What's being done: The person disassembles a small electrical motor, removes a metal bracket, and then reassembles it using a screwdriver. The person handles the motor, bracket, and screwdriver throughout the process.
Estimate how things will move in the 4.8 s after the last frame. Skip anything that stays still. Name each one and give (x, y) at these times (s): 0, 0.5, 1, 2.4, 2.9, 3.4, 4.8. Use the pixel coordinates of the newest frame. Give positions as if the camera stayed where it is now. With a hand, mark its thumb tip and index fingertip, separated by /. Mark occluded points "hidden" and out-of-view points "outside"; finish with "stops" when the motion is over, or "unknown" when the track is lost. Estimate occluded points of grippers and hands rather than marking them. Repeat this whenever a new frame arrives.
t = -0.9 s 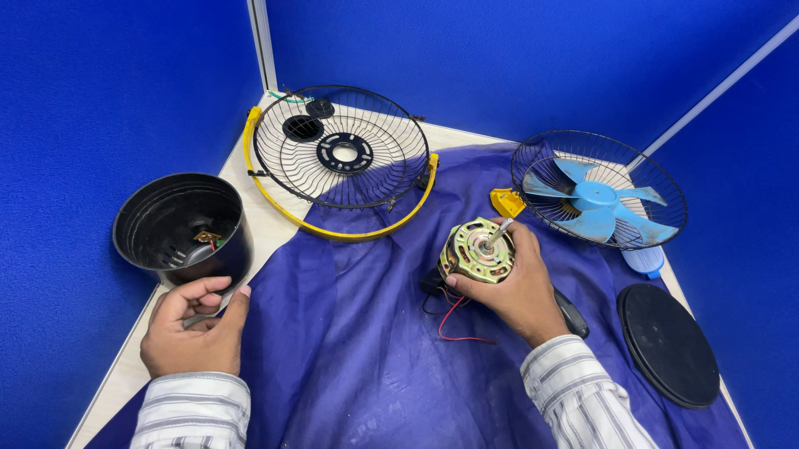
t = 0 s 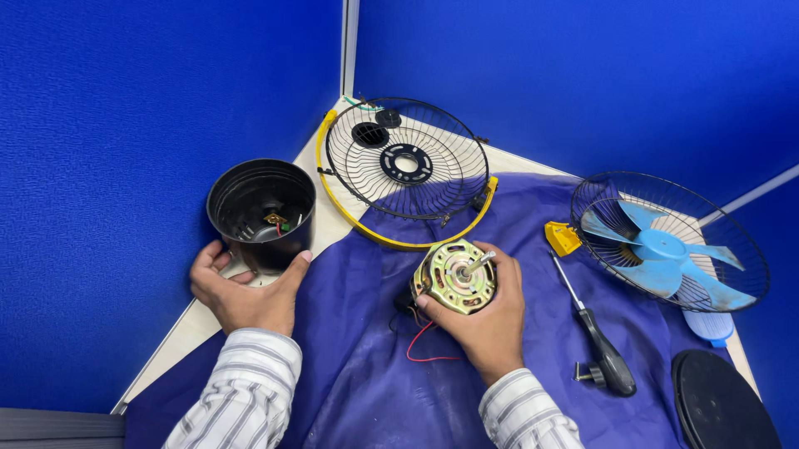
black plastic motor housing: (262, 215) (296, 204) (483, 276) (458, 302) (465, 302) (467, 301) (457, 299)
metal fan motor with wires: (456, 279) (497, 291) (719, 209) (481, 289) (470, 294) (485, 290) (467, 289)
left hand: (306, 257)/(217, 245) (350, 240)/(252, 211) (481, 332)/(431, 240) (474, 353)/(432, 267) (477, 357)/(428, 268) (475, 355)/(428, 268) (471, 354)/(422, 266)
right hand: (424, 300)/(473, 249) (482, 292)/(522, 262) (714, 203)/(780, 181) (447, 309)/(505, 263) (468, 294)/(483, 281) (497, 275)/(511, 271) (458, 292)/(474, 262)

